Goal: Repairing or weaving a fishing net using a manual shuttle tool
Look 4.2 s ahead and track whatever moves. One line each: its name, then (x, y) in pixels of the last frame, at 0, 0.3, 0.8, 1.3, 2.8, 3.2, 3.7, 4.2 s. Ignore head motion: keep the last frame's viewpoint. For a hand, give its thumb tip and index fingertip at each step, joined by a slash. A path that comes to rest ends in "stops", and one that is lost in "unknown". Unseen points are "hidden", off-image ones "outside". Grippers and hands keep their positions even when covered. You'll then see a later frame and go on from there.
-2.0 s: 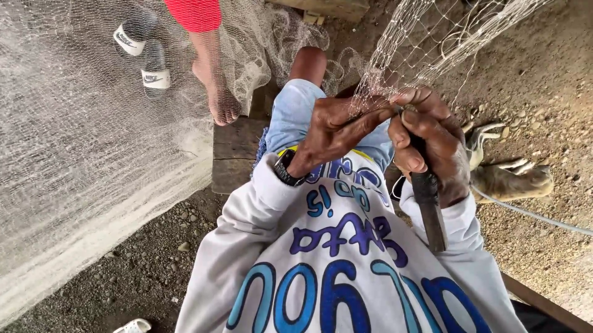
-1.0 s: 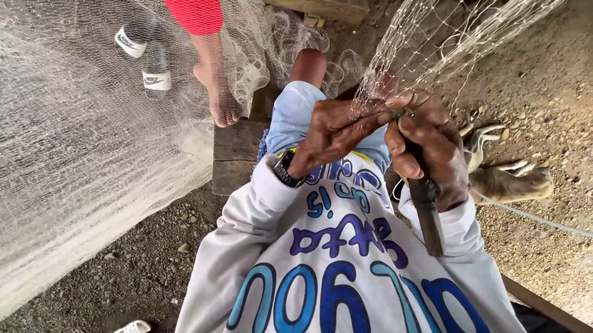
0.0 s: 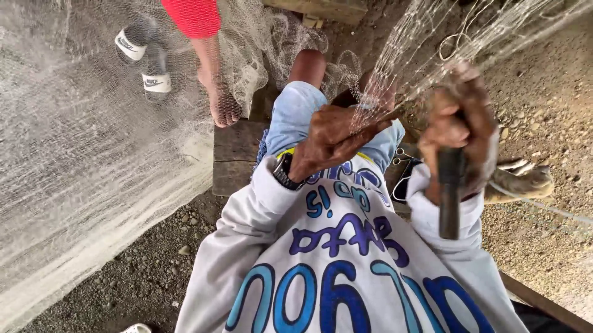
knife-like tool with black-wrapped handle: (450, 162) (433, 185) (420, 186) (415, 185) (426, 185) (425, 177) (428, 177) (416, 184)
white wide-mesh fishing net: (440, 51) (435, 47) (431, 49) (424, 49) (424, 49) (416, 47) (427, 48) (426, 49)
left hand: (379, 129)/(390, 117) (380, 119)/(384, 102) (381, 111)/(385, 101) (380, 113)/(378, 96) (376, 119)/(376, 104) (374, 114)/(369, 99) (375, 114)/(382, 104) (373, 112)/(381, 99)
right hand: (467, 114)/(465, 117) (424, 122)/(415, 99) (412, 123)/(396, 98) (405, 120)/(391, 101) (410, 118)/(398, 100) (405, 108)/(392, 91) (418, 110)/(405, 95) (409, 120)/(399, 106)

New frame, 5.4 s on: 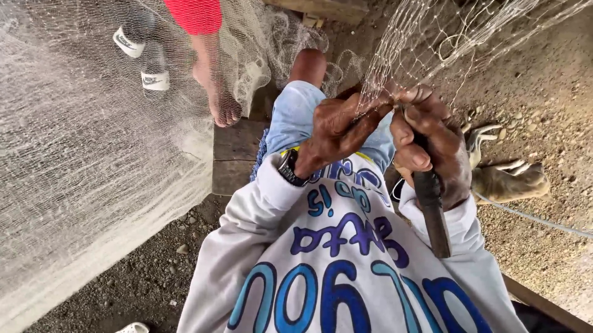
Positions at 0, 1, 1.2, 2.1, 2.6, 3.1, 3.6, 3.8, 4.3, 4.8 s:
knife-like tool with black-wrapped handle: (426, 185) (419, 184) (422, 186) (418, 187) (419, 187) (422, 188) (430, 187) (429, 188) (421, 166) (413, 165)
white wide-mesh fishing net: (431, 48) (427, 50) (427, 50) (424, 47) (428, 48) (432, 50) (438, 50) (440, 50) (435, 47) (489, 44)
left hand: (378, 115)/(386, 103) (383, 110)/(385, 102) (388, 113)/(391, 107) (379, 112)/(384, 105) (383, 112)/(383, 113) (378, 115)/(386, 113) (374, 118)/(397, 118) (396, 183)/(393, 183) (384, 122)/(389, 114) (380, 125)/(392, 90)
right hand: (412, 117)/(398, 99) (409, 115)/(398, 99) (410, 116)/(400, 100) (407, 121)/(394, 95) (409, 121)/(391, 97) (412, 122)/(398, 101) (418, 119)/(402, 99) (421, 116)/(407, 98) (435, 104)/(427, 109) (439, 111)/(440, 103)

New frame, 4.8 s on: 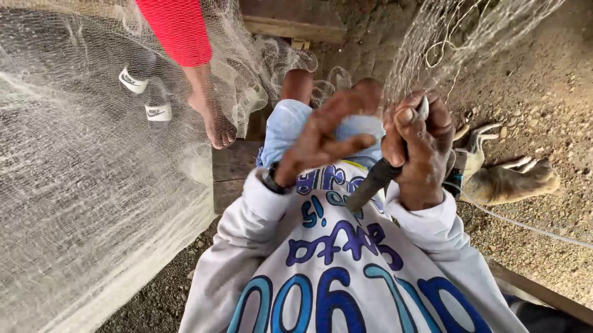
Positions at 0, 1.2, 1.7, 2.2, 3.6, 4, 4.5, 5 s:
knife-like tool with black-wrapped handle: (389, 165) (373, 150) (365, 151) (361, 158) (388, 201) (381, 180) stops
white wide-mesh fishing net: (440, 46) (416, 47) (408, 49) (405, 47) (376, 43) (380, 47) (382, 49) (383, 50)
left hand: (353, 130)/(362, 97) (363, 64)/(375, 69) (369, 69)/(358, 96) (383, 96)/(381, 85) (358, 106)/(354, 102) (358, 108)/(353, 104) (359, 111)/(354, 109) (359, 114)/(355, 112)
right hand: (406, 111)/(406, 104) (406, 114)/(404, 121) (391, 116)/(391, 122) (384, 112)/(376, 119) (389, 151)/(376, 134) (372, 126)/(359, 102) (375, 123)/(364, 102) (376, 122)/(365, 106)

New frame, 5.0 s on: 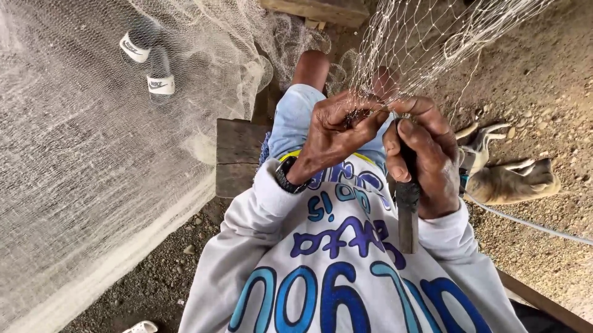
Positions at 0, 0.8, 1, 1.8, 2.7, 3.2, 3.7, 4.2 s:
knife-like tool with black-wrapped handle: (407, 188) (434, 165) (428, 188) (415, 188) (418, 195) (417, 192) (427, 190) (428, 195)
white wide-mesh fishing net: (423, 49) (435, 52) (427, 50) (422, 52) (428, 53) (432, 54) (438, 54) (424, 48)
left hand: (386, 116)/(382, 114) (387, 127)/(385, 120) (386, 134)/(363, 138) (385, 131)/(369, 129) (388, 132)/(382, 129) (392, 130)/(390, 129) (392, 128)/(382, 140) (391, 123)/(389, 119)
right hand: (404, 127)/(394, 108) (438, 111)/(432, 97) (424, 122)/(413, 102) (407, 125)/(398, 107) (408, 132)/(394, 109) (408, 130)/(397, 112) (429, 121)/(423, 105) (430, 132)/(414, 104)

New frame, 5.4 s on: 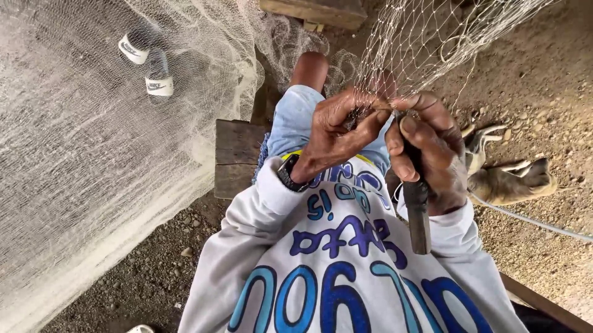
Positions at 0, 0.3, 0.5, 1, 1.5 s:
knife-like tool with black-wrapped handle: (415, 187) (416, 187) (421, 187) (435, 177) (417, 189)
left hand: (391, 109)/(385, 102) (393, 112)/(384, 99) (391, 114)/(385, 99) (386, 124)/(388, 116) (384, 117)/(383, 110)
right hand: (409, 123)/(397, 105) (408, 123)/(397, 107) (409, 121)/(399, 106) (438, 113)/(425, 99) (408, 126)/(392, 106)

